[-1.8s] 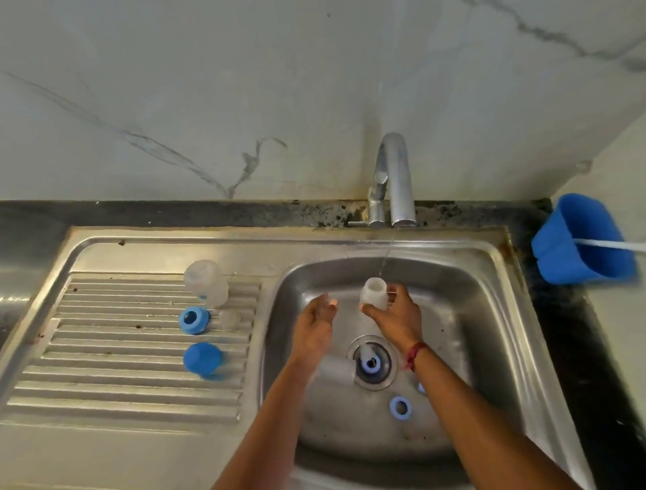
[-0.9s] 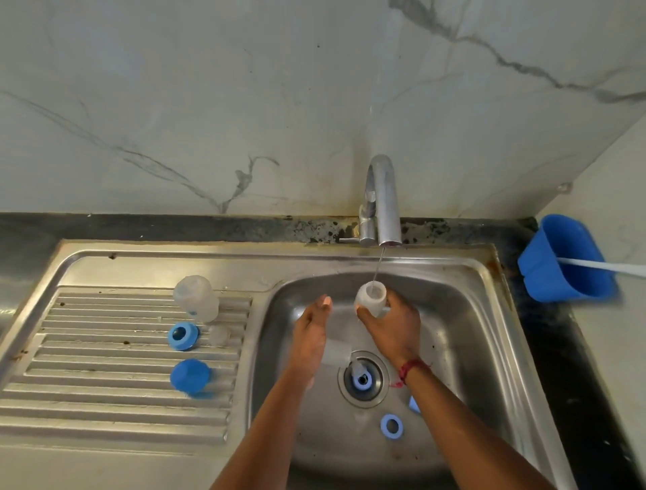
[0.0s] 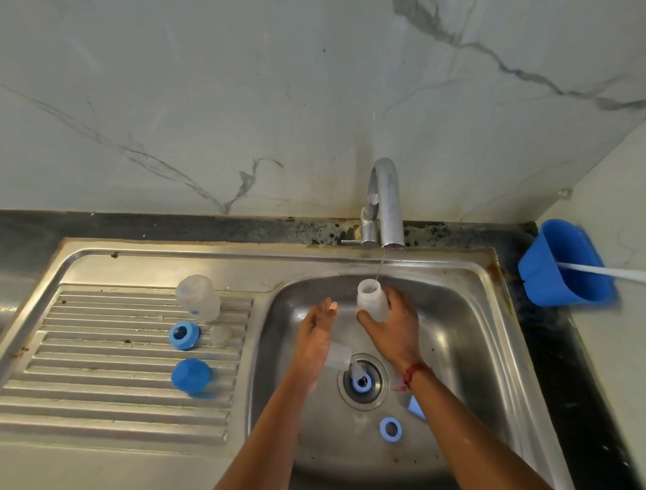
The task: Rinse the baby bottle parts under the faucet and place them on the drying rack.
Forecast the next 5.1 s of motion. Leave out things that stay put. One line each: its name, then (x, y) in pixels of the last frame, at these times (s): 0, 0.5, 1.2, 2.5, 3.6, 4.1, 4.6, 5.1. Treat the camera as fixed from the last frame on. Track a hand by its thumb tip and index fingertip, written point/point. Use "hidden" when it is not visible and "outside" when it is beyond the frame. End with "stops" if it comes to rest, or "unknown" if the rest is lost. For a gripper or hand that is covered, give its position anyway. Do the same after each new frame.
translucent baby bottle: (372, 301) (374, 306) (396, 303) (377, 293) (364, 288) (370, 298) stops
left hand: (337, 304)/(341, 311) (337, 303)/(338, 305) (371, 308)/(371, 292) (349, 282)/(359, 304) (385, 306)/(368, 302) (359, 291)/(356, 290) (350, 302)/(365, 324) (322, 309)/(329, 309)
right hand: (359, 314)/(375, 291) (360, 304)/(370, 296) (405, 269)/(400, 291) (380, 306)/(383, 272) (354, 269)/(369, 257) (365, 318)/(367, 282) (362, 302)/(367, 276) (355, 310)/(376, 280)

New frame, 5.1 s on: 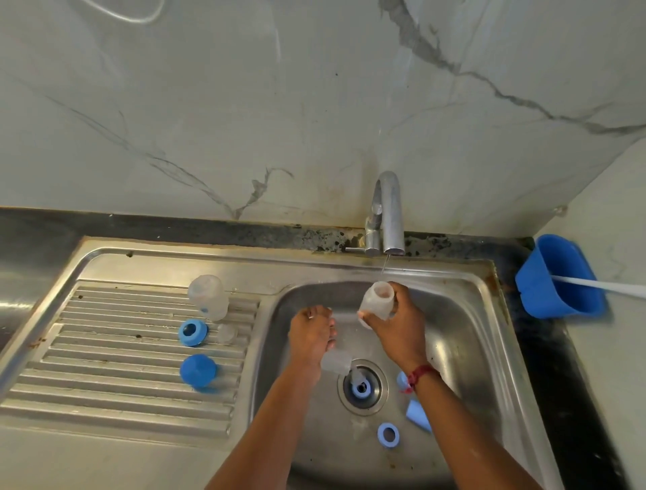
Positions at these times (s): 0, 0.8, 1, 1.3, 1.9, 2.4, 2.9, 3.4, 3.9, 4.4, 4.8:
translucent baby bottle: (376, 303) (377, 297) (378, 305) (384, 327) (390, 331) (377, 340) (299, 354) (161, 291) (154, 293) (147, 290) (149, 289)
left hand: (325, 312)/(332, 313) (347, 304)/(334, 288) (346, 304)/(334, 288) (347, 323)/(344, 311) (348, 373)/(352, 355) (311, 390)/(320, 394) (264, 385)/(272, 381) (77, 327)/(87, 321) (63, 332)/(69, 326) (70, 328)/(71, 322) (89, 304)/(88, 298)
right hand: (357, 314)/(378, 286) (360, 308)/(379, 281) (365, 319)/(376, 286) (370, 339)/(391, 318) (380, 338)/(401, 310) (378, 362)/(398, 344) (305, 375)/(310, 370) (136, 305)/(149, 259) (133, 300)/(129, 267) (123, 302)/(124, 261) (168, 289)/(165, 254)

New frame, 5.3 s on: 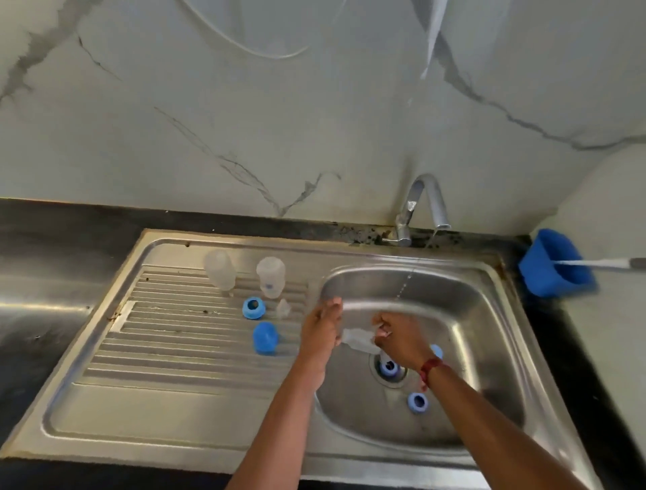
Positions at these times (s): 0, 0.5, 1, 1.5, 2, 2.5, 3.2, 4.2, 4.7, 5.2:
clear bottle nipple: (386, 359) (386, 359) (387, 354) (399, 326) (405, 285) (407, 281) (413, 275) (408, 275) (402, 275) (418, 280)
left hand: (342, 301)/(347, 306) (371, 320)/(373, 323) (369, 331)/(369, 335) (380, 310)/(381, 311) (401, 278)/(405, 283) (401, 270)/(413, 280) (407, 280)/(410, 278) (409, 271)/(413, 278) (400, 282)/(404, 282) (379, 293)/(383, 294)
right hand: (376, 342)/(372, 328) (410, 347)/(401, 344) (385, 352)/(389, 357) (397, 327)/(403, 322) (403, 290)/(403, 270) (404, 288)/(405, 266) (412, 280)/(410, 262) (413, 275)/(407, 269) (402, 280)/(403, 272) (413, 282)/(415, 276)

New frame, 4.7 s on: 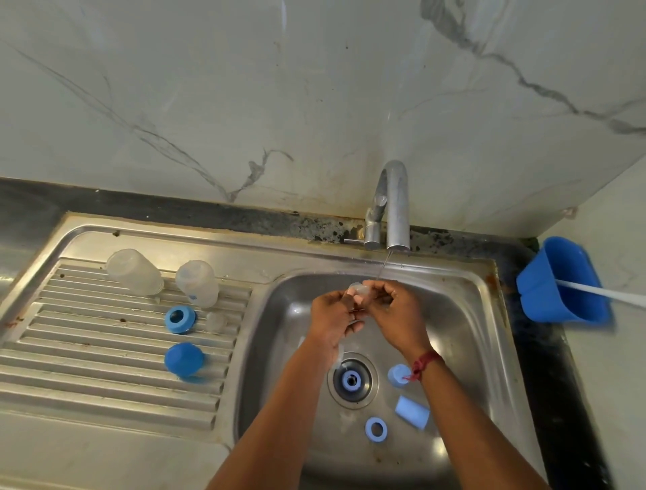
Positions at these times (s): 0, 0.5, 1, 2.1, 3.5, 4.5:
clear bottle nipple: (358, 291) (373, 300) (351, 348) (146, 318) stops
left hand: (356, 298)/(363, 297) (327, 311)/(333, 312) (301, 353)/(307, 358) (48, 311)/(59, 306) (258, 337)/(258, 336) (314, 352)/(316, 361)
right hand: (357, 297)/(360, 286) (369, 302)/(372, 295) (347, 357)/(354, 355) (128, 310)/(127, 304) (303, 364)/(298, 356) (346, 379)/(352, 382)

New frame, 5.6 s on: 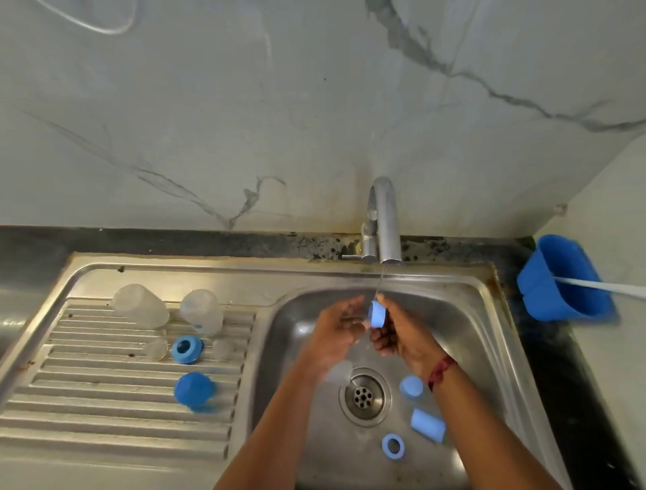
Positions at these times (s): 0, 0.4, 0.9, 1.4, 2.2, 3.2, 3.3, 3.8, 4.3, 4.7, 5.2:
periwinkle bottle screw ring: (376, 314) (374, 305) (373, 310) (390, 298) (387, 302) (381, 349) (378, 361) (369, 391) (238, 369) (130, 375) (124, 348)
left hand: (369, 327)/(368, 301) (374, 295)/(377, 303) (367, 295)/(370, 301) (359, 303)/(364, 309) (332, 328)/(335, 328) (326, 338)/(329, 340) (325, 346)/(327, 349) (319, 394)/(324, 391) (138, 359)/(139, 358) (31, 365)/(27, 362) (32, 356)/(34, 350)
right hand: (378, 296)/(368, 324) (383, 300)/(378, 290) (364, 310)/(370, 309) (379, 310)/(387, 287) (387, 288)/(370, 305) (375, 351)/(375, 341) (375, 372)/(372, 353) (366, 407)/(371, 390) (223, 396)/(227, 376) (104, 401)/(111, 384) (95, 361)/(98, 357)

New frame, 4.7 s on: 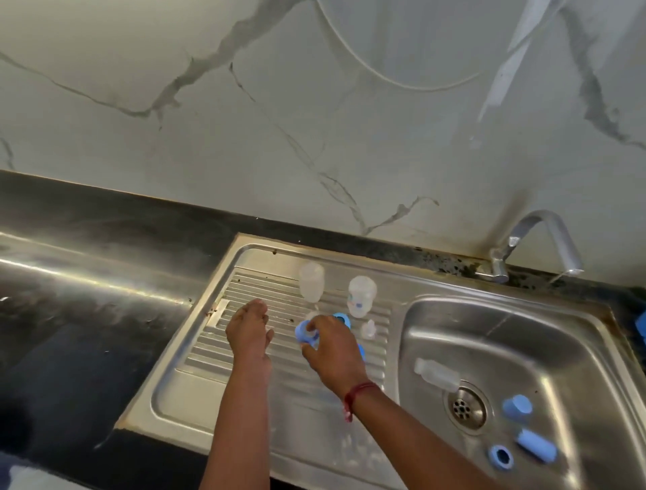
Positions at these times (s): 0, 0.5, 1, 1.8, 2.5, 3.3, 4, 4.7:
periwinkle bottle screw ring: (307, 332) (287, 314) stops
light blue bottle cap: (517, 407) (517, 407) (517, 407) (517, 407) (512, 398) (500, 363) (490, 334) (491, 333)
left hand: (265, 303)/(265, 300) (247, 300)/(246, 296) (251, 298)/(253, 292) (439, 338)/(442, 337) (463, 385)/(463, 361) (456, 354)/(455, 351) (472, 324)/(467, 322) (470, 330)/(466, 324)
right hand: (308, 343)/(309, 332) (283, 315)/(280, 313) (287, 314)/(280, 297) (447, 380)/(446, 363) (531, 401)/(518, 379) (512, 369)/(524, 363) (488, 341)/(496, 323) (492, 341)/(498, 326)

